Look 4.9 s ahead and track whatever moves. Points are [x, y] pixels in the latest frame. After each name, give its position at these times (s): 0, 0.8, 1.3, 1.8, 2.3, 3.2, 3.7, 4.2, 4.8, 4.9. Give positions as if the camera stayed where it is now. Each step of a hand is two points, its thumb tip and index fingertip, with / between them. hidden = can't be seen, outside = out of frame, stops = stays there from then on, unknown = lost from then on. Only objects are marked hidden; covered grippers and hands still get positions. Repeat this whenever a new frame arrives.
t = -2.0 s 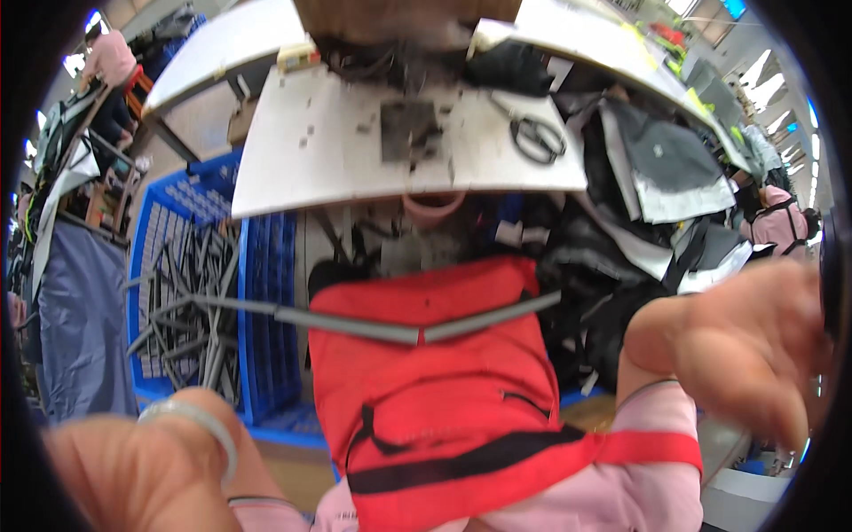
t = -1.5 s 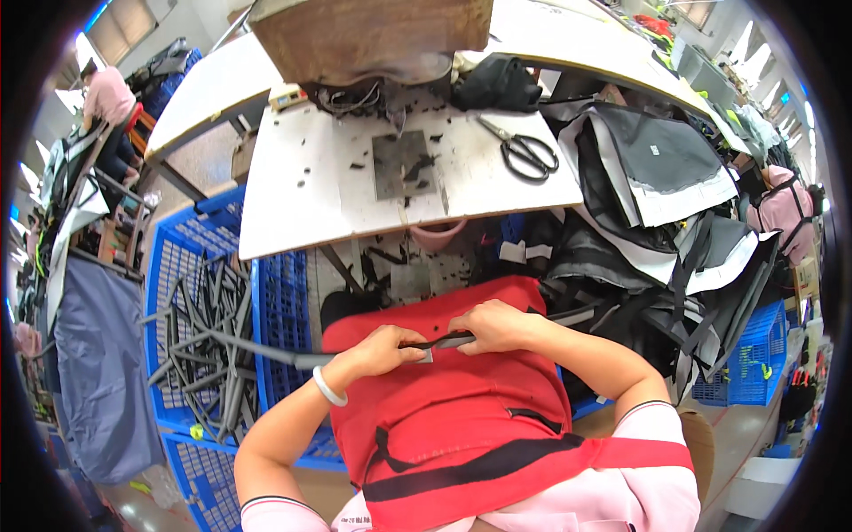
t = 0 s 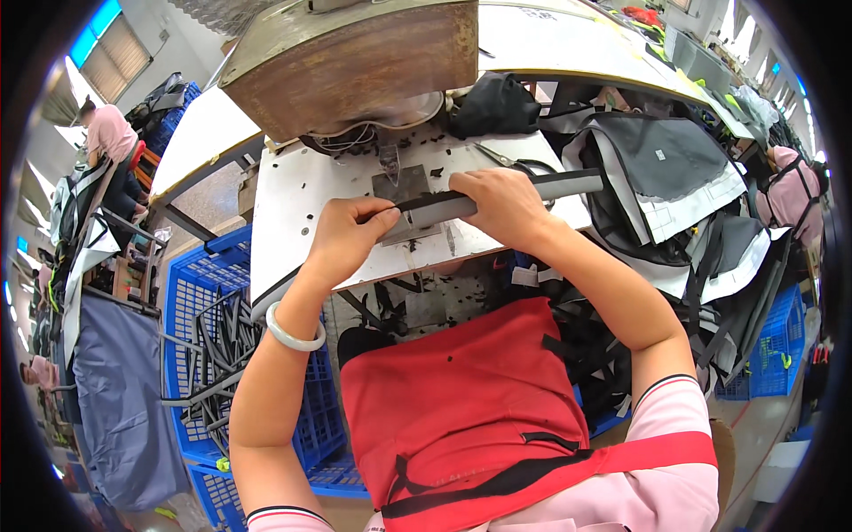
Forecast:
chain of linked gray fabric strips: [286, 283] [363, 201] [385, 232] [383, 206] [362, 319] [407, 266] [388, 211] [337, 234] [398, 279] [404, 264]
bundle of gray fabric strips: [495, 198] [491, 163] [463, 223] [443, 218] [465, 315] [515, 240] [495, 192] [490, 169] [520, 242] [525, 233]
left hand: [396, 213]/[393, 214] [374, 179]/[377, 183] [399, 219]/[399, 220] [389, 190]/[389, 192] [408, 247]/[400, 241] [401, 267]/[400, 275] [383, 208]/[387, 207] [361, 187]/[370, 189] [391, 278]/[390, 294] [390, 266]/[391, 276]
right hand: [462, 209]/[462, 191] [446, 175]/[447, 158] [416, 211]/[417, 215] [407, 180]/[407, 190] [425, 324]/[408, 310] [462, 279]/[471, 227] [439, 223]/[451, 179] [443, 193]/[458, 153] [473, 262]/[471, 224] [483, 254]/[483, 210]

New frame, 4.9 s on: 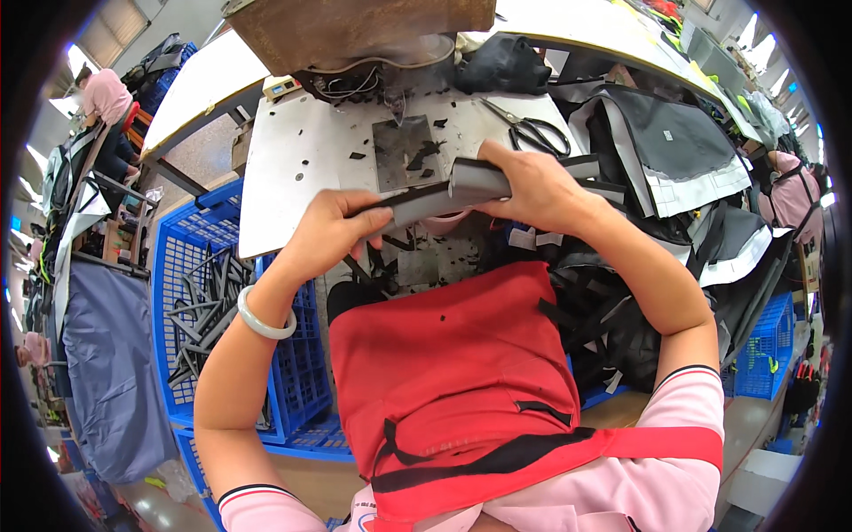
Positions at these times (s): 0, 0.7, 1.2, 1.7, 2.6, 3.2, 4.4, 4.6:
chain of linked gray fabric strips: [402, 209] [397, 140] [446, 237] [407, 194] [353, 138] [405, 243] [312, 157] [359, 236]
bundle of gray fabric strips: [532, 182] [531, 119] [469, 265] [518, 160] [501, 120] [513, 192] [556, 124] [480, 249]
left hand: [387, 209]/[388, 222] [390, 129]/[392, 133] [465, 187]/[457, 194] [393, 195]/[396, 199] [361, 125]/[363, 129] [392, 241]/[393, 257] [347, 122]/[354, 125] [400, 181]/[392, 178]
right hand: [486, 205]/[488, 160] [488, 138]/[492, 99] [405, 291]/[398, 283] [504, 187]/[511, 150] [493, 155]/[494, 122] [520, 222]/[512, 179] [527, 136]/[527, 108] [466, 251]/[452, 228]

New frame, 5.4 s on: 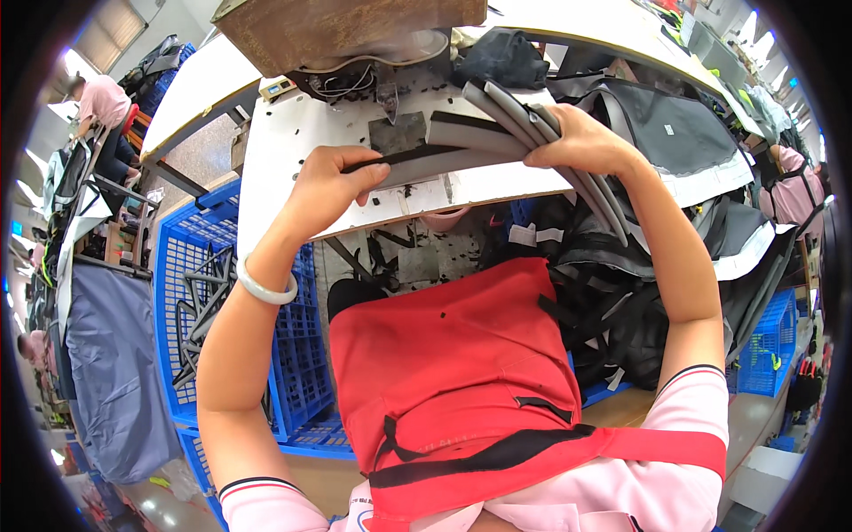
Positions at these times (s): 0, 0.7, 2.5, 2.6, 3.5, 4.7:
chain of linked gray fabric strips: [399, 168] [390, 132] [329, 351] [331, 354] [369, 172] [350, 266]
bundle of gray fabric strips: [549, 140] [551, 111] hidden hidden hidden hidden
bundle of gray fabric strips: hidden hidden [480, 347] [478, 342] [492, 134] [478, 217]
left hand: [385, 168]/[384, 168] [378, 129]/[380, 132] [428, 358]/[429, 353] [431, 352]/[432, 348] [386, 155]/[386, 158] [411, 200]/[405, 214]
right hand: [533, 163]/[530, 137] [525, 128]/[522, 107] [487, 378]/[475, 363] [486, 396]/[476, 374] [458, 157]/[452, 134] [424, 262]/[417, 235]

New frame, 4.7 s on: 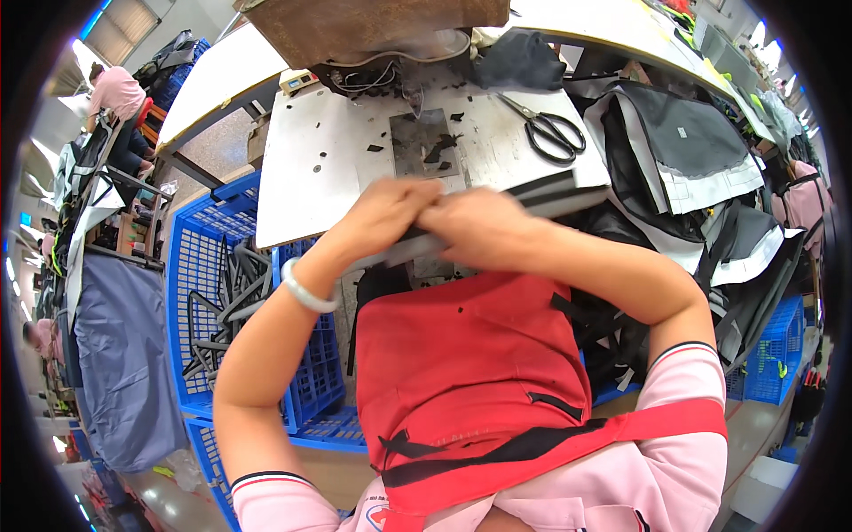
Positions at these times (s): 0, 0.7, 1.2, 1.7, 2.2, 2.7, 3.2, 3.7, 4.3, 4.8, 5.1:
chain of linked gray fabric strips: [373, 255] [421, 141] [406, 127] [346, 305] [414, 157] [418, 134] [384, 220] [413, 226] [424, 143] [418, 128] [412, 137]
bundle of gray fabric strips: [499, 213] [546, 132] [546, 112] [464, 235] [533, 133] [538, 115] [513, 206] [523, 181] [572, 123] [568, 109] [576, 121]
left hand: [435, 193]/[429, 207] [411, 139]/[406, 141] [402, 119]/[404, 122] [468, 152]/[462, 165] [401, 158]/[402, 161] [406, 132]/[407, 135] [429, 177]/[419, 173] [397, 219]/[394, 229] [412, 142]/[411, 147] [414, 119]/[417, 126] [408, 124]/[410, 126]
right hand: [445, 255]/[439, 228] [505, 148]/[507, 119] [498, 125]/[495, 95] [410, 263]/[407, 253] [513, 155]/[521, 125] [514, 132]/[517, 104] [479, 231]/[456, 218] [521, 213]/[522, 168] [542, 147]/[546, 96] [537, 128]/[539, 96] [542, 139]/[552, 79]

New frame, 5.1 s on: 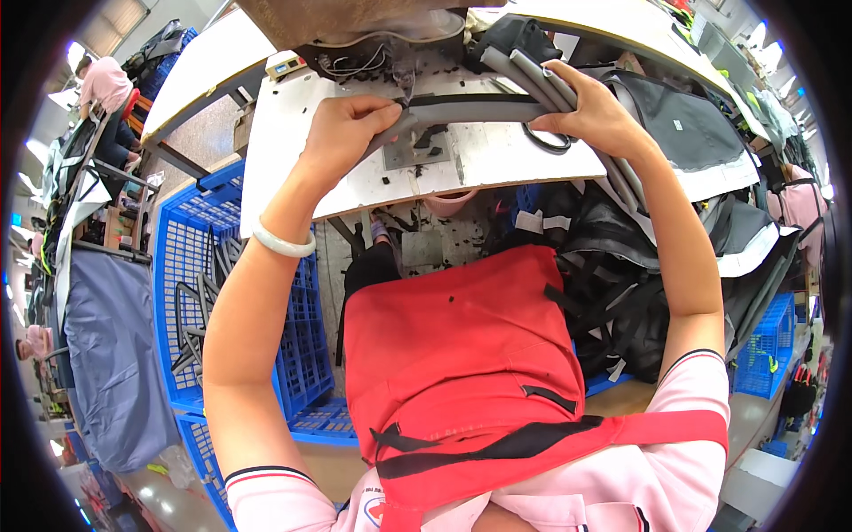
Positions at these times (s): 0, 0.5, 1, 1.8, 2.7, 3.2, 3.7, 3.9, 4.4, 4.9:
chain of linked gray fabric strips: [399, 122] [312, 181] [368, 240] [232, 264] [340, 277] [394, 279] [389, 137] [390, 129] [395, 227] [367, 225]
bundle of gray fabric strips: [570, 106] [623, 154] [681, 445] hidden hidden hidden hidden hidden hidden hidden
bundle of gray fabric strips: hidden hidden hidden [497, 297] [543, 281] [534, 229] [507, 116] [505, 113] [463, 216] [534, 176]
left hand: [396, 109]/[398, 111] [332, 133]/[336, 135] [390, 273]/[390, 269] [366, 368]/[384, 347] [458, 338]/[462, 339] [435, 257]/[430, 273] [398, 122]/[395, 129] [398, 116]/[396, 122] [420, 156]/[408, 163] [395, 174]/[404, 217]
right hand: [535, 125]/[545, 65] [601, 159]/[603, 119] [706, 409]/[720, 394] [750, 335]/[749, 326] [545, 272]/[519, 276] [487, 262]/[484, 232] [462, 132]/[460, 107] [461, 128]/[459, 105] [411, 263]/[395, 245] [487, 191]/[481, 163]

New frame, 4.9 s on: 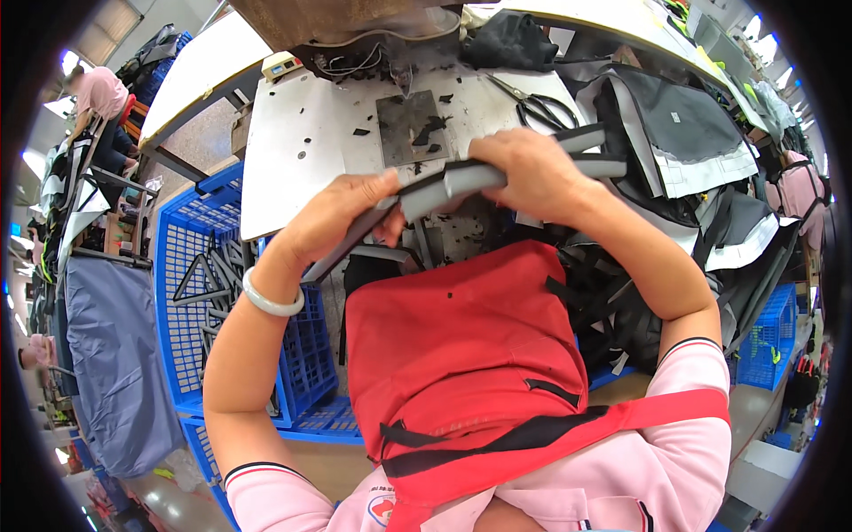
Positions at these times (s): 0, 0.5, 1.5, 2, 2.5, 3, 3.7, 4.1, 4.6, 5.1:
chain of linked gray fabric strips: [366, 223] [400, 127] [414, 205] [358, 246] [401, 128] [399, 108] [362, 285] [437, 276] [441, 277] [477, 277]
bundle of gray fabric strips: [532, 170] [540, 114] [451, 221] [522, 142] [534, 101] [531, 84] [483, 254] [527, 202] [610, 268] [751, 361]
left hand: [393, 171]/[403, 214] [384, 127]/[375, 126] [442, 154]/[430, 153] [366, 152]/[402, 205] [394, 136]/[387, 128] [398, 110]/[391, 106] [431, 197]/[443, 214] [426, 289]/[432, 284] [408, 282]/[406, 286] [422, 286]/[415, 288]
right hand: [485, 186]/[479, 158] [491, 113]/[488, 93] [392, 267]/[384, 257] [509, 170]/[507, 125] [515, 125]/[517, 85] [509, 105]/[509, 68] [451, 266]/[447, 257] [513, 228]/[510, 183] [592, 284]/[597, 249] [756, 364]/[758, 360]

